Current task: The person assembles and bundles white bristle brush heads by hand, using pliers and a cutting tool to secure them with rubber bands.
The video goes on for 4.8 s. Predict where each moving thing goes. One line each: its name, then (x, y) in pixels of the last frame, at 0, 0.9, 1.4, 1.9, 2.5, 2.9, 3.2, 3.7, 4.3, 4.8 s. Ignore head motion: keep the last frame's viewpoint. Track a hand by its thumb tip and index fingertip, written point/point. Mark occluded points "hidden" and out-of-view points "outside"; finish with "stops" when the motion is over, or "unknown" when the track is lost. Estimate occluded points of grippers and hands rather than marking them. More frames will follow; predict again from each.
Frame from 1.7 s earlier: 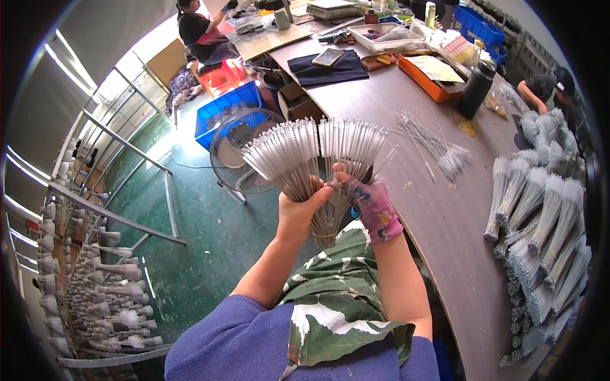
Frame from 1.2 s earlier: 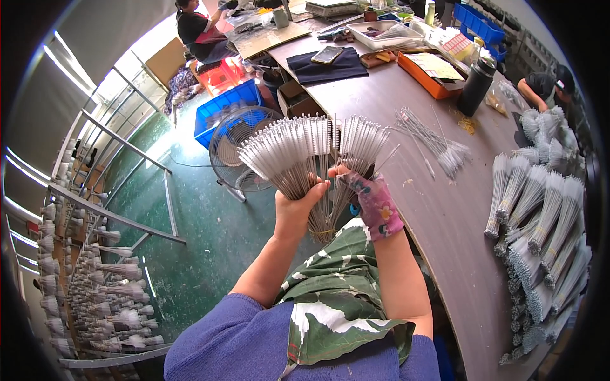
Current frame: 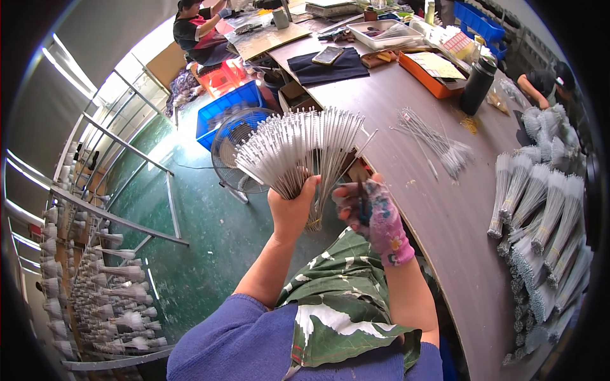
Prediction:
bundle of white bristle wire brushes: (303, 162) (309, 162) (307, 163) (325, 169) (326, 172) stops
small blue-handled snips: (363, 198) (340, 187) (380, 177) hidden hidden hidden hidden hidden hidden hidden
left hand: (313, 180)/(309, 176) (316, 183)/(311, 177) (315, 182)/(311, 175) (327, 186)/(323, 178) (330, 187)/(328, 174) (323, 182)/(321, 177) (335, 190)/(330, 180) (329, 186)/(326, 178) stops
right hand: (369, 179)/(344, 190) (345, 165)/(326, 181) (360, 173)/(366, 168) (346, 174)/(346, 169) (340, 182)/(342, 170) (353, 179)/(354, 174) (341, 182)/(346, 172) (350, 180)/(352, 173) (349, 179)/(354, 168) (349, 179)/(353, 167)

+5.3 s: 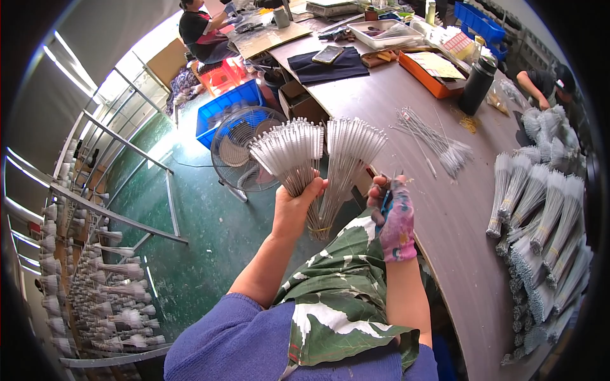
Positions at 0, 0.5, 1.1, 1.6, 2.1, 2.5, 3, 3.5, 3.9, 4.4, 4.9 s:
bundle of white bristle wire brushes: (316, 168) (315, 166) (317, 169) (333, 166) (329, 166) (331, 168) (337, 173) (340, 172) (338, 170) (340, 172) (344, 165)
small blue-handled snips: (389, 193) (339, 189) (365, 203) hidden hidden hidden hidden hidden hidden hidden hidden
left hand: (318, 181)/(318, 175) (318, 183)/(319, 176) (319, 184)/(318, 174) (331, 185)/(328, 170) (321, 177)/(321, 166) (331, 182)/(329, 171) (330, 185)/(330, 171) (328, 184)/(328, 176) (335, 186)/(333, 180) (331, 182)/(334, 179) (341, 183)/(340, 174)
right hand: (389, 178)/(371, 181) (342, 170)/(328, 184) (372, 185)/(351, 197) (338, 192)/(339, 170) (347, 182)/(351, 170) (342, 182)/(344, 166) (355, 172)/(362, 163) (362, 173)/(368, 164) (350, 179)/(357, 165) (364, 174)/(370, 166) (351, 175)/(358, 162)

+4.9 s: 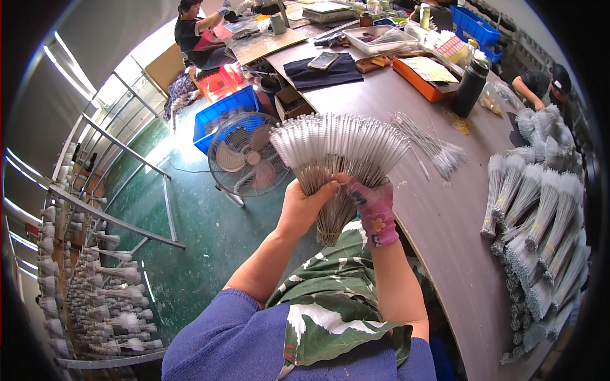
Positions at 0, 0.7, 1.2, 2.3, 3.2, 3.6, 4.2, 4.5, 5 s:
bundle of white bristle wire brushes: (336, 168) (325, 170) (326, 171) (322, 171) (315, 166) (318, 166) (319, 172) (316, 169) (321, 175)
small blue-handled snips: hidden hidden hidden (377, 194) (334, 191) (337, 195) (345, 202) (336, 189) hidden
left hand: (334, 186)/(334, 177) (325, 186)/(323, 178) (324, 185)/(324, 178) (319, 182)/(321, 180) (318, 183)/(317, 179) (319, 185)/(315, 175) (318, 184)/(315, 180) (318, 185)/(317, 180) (323, 189)/(321, 186)
right hand: (343, 178)/(350, 165) (331, 174)/(338, 159) (341, 173)/(348, 161) (362, 194)/(360, 189) (339, 172)/(326, 188) (342, 173)/(326, 186) (351, 177)/(330, 190) (342, 174)/(324, 191) (332, 177)/(339, 166)

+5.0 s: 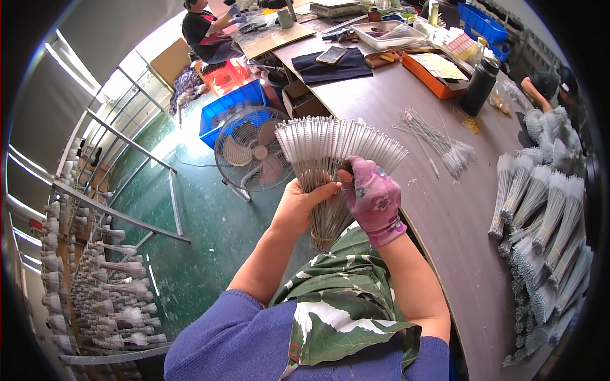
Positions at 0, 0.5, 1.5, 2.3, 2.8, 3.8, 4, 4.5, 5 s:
bundle of white bristle wire brushes: (332, 171) (334, 177) (352, 161) (379, 160) (374, 162) (403, 157) (396, 154) (410, 156) (407, 166)
left hand: (333, 185)/(331, 182) (336, 191)/(337, 188) (341, 182)/(341, 171) (366, 181)/(371, 163) (358, 181)/(364, 168) (380, 172)/(388, 163) (383, 170)/(388, 161) (383, 167)/(391, 160) (386, 177)/(396, 170)
right hand: (343, 173)/(350, 162) (351, 174)/(358, 165) (362, 169)/(379, 151) (384, 171)/(401, 154) (382, 168)/(404, 153) (412, 165)/(432, 154) (394, 168)/(416, 149) (415, 164)/(439, 153) (402, 180)/(436, 165)

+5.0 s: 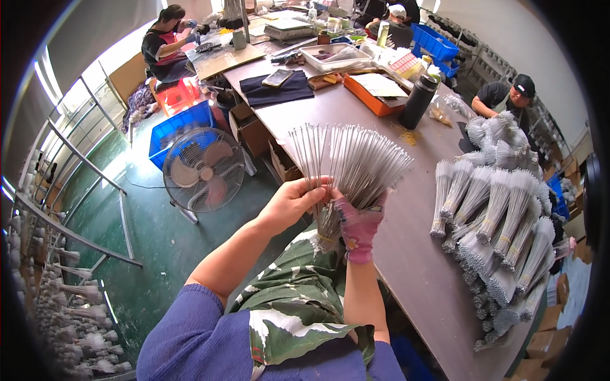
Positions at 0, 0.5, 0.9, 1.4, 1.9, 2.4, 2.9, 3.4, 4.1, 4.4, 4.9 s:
bundle of white bristle wire brushes: (341, 177) (341, 174) (341, 176) (354, 182) (350, 209) (334, 181) (289, 161) (288, 164) (293, 167) (290, 167) (288, 169)
small blue-handled snips: hidden hidden hidden hidden hidden (356, 214) (333, 181) (339, 185) (339, 189) (337, 189) (334, 191)
left hand: (322, 188)/(331, 182) (310, 185)/(324, 178) (309, 186)/(323, 181) (329, 221)/(346, 233) (319, 247)/(344, 251) (332, 225)/(332, 209) (300, 191)/(295, 181) (287, 190)/(287, 178) (289, 186)/(287, 180) (276, 181)/(284, 178) (286, 189)/(290, 182)
right hand: (337, 190)/(369, 175) (339, 187)/(373, 170) (339, 187)/(368, 172) (346, 194)/(352, 177) (349, 232)/(343, 219) (342, 196)/(345, 188) (315, 167)/(314, 168) (320, 171)/(321, 173) (318, 179)/(320, 174) (316, 181)/(320, 174) (312, 184)/(316, 177)

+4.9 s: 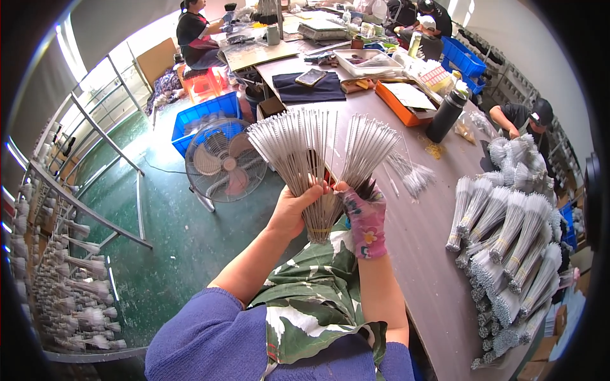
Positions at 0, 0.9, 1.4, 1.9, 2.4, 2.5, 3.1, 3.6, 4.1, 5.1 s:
bundle of white bristle wire brushes: (320, 169) (305, 162) (302, 160) (300, 160) (301, 160) (301, 161) (304, 163) (309, 164) (314, 169) (321, 174)
small blue-handled snips: (362, 195) (358, 211) (327, 183) (329, 185) (329, 183) (329, 183) (331, 187) (331, 189) hidden hidden
left hand: (317, 188)/(320, 182) (316, 189)/(314, 184) (313, 190)/(310, 179) (313, 188)/(310, 179) (314, 190)/(310, 185) (314, 190)/(310, 186) (315, 193)/(310, 187) (316, 195)/(312, 189) (318, 204)/(318, 189) (319, 197)/(319, 188)
right hand: (342, 186)/(346, 180) (372, 185)/(351, 187) (335, 168)/(317, 185) (335, 166)/(317, 183) (338, 169)/(321, 185) (336, 169)/(320, 185) (339, 174)/(324, 189) (340, 177)/(325, 192) (320, 183)/(327, 175) (327, 193)/(338, 181)

